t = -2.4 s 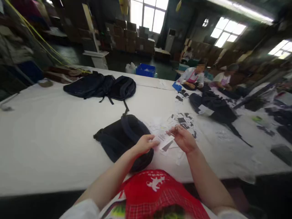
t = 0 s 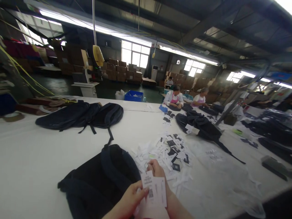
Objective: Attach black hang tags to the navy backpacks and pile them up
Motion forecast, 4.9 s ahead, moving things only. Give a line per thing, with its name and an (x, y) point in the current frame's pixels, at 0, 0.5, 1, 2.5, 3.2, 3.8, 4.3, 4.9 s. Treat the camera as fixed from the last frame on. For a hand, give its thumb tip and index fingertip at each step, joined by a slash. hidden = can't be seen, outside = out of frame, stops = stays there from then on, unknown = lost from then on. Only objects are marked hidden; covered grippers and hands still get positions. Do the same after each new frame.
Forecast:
bunch of black and white hang tags: (153, 190) (146, 180) (158, 197) (151, 193) (143, 193) (145, 196) (142, 179) (140, 180)
left hand: (150, 188)/(152, 191) (140, 178)/(140, 176) (156, 201)/(153, 196) (145, 192)/(145, 201) (141, 194)/(139, 198) (141, 201)/(142, 201) (136, 191)/(135, 191) (137, 187)/(137, 181)
right hand: (150, 167)/(148, 168) (158, 160)/(158, 161) (155, 165)/(156, 165) (153, 172)/(152, 172) (155, 163)/(155, 166) (144, 186)/(144, 187) (152, 172)/(153, 179) (146, 176)/(151, 187)

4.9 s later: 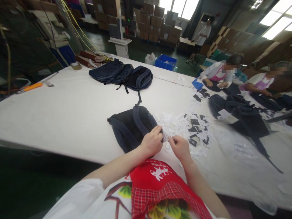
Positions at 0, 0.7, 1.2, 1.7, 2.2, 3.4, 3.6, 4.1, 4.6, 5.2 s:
bunch of black and white hang tags: (164, 137) (156, 152) (149, 159) (140, 159) (126, 162) (137, 152) (140, 150) (155, 145) (160, 146) (158, 151)
left hand: (161, 141)/(162, 138) (164, 150)/(165, 144) (157, 157)/(157, 155) (150, 151)/(148, 155) (134, 148)/(133, 152) (150, 143)/(147, 146) (151, 139)/(148, 142) (157, 139)/(156, 140) (163, 138)/(159, 140) (160, 142)/(155, 143)
right hand: (170, 137)/(172, 146) (164, 147)/(164, 156) (170, 142)/(169, 147) (157, 137)/(153, 136) (153, 149)/(153, 151) (147, 144)/(145, 145) (151, 151)/(152, 152) (164, 145)/(165, 148) (162, 140)/(164, 142) (159, 142)/(160, 142)

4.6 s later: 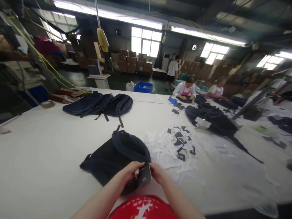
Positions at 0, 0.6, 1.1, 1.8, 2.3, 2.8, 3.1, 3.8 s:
bunch of black and white hang tags: (145, 175) (142, 182) (135, 183) (130, 182) (133, 174) (136, 164) (139, 165) (148, 164)
left hand: (147, 162)/(142, 167) (143, 169)/(138, 172) (137, 168)/(132, 173) (133, 170)/(128, 174) (134, 165)/(133, 169) (130, 165)/(134, 167) (141, 175)/(141, 173) (141, 185)/(140, 182)
right hand: (147, 165)/(149, 168) (142, 169)/(144, 169) (140, 165)/(142, 166) (138, 167)/(135, 159) (135, 181)/(134, 163) (141, 164)/(139, 158) (141, 166)/(137, 155) (150, 163)/(149, 164)

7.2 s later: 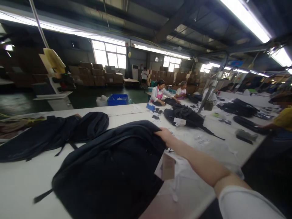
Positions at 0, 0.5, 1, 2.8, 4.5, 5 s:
navy backpack: (109, 173) (153, 138) (173, 121) stops
bunch of black and white hang tags: (166, 167) (176, 128) (181, 107) hidden hidden hidden
navy backpack: (92, 126) (92, 126) (92, 126) (92, 126) outside outside

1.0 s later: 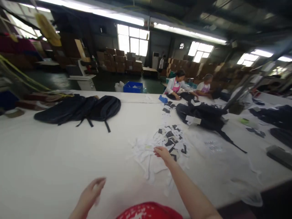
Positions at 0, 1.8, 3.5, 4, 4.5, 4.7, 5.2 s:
navy backpack: (105, 108) (105, 108) (89, 183) (88, 185) (86, 180) (79, 182) (106, 188)
left hand: (106, 179)/(106, 179) (86, 158)/(86, 157) outside (103, 218)/(104, 194) (92, 194)/(94, 194) (68, 178)/(76, 178) (86, 179)/(91, 180)

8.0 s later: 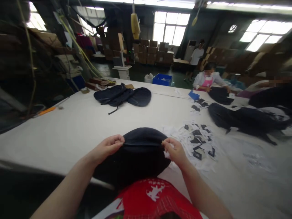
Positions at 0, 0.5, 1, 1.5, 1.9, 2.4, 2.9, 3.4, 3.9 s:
navy backpack: (135, 158) (138, 163) (136, 164) (144, 165) (147, 163) (147, 172) (141, 170) (120, 162) (120, 159)
small white packet: (167, 153) hidden hidden hidden (169, 162) hidden hidden hidden hidden
left hand: (123, 145)/(122, 146) (135, 152)/(133, 154) unknown
right hand: (163, 142)/(164, 148) (148, 157)/(150, 157) (163, 154)/(161, 150) (165, 161)/(162, 158) (170, 162)/(164, 162) (159, 153)/(155, 147) (158, 159)/(159, 161) (151, 141)/(149, 137) (131, 142)/(132, 143)

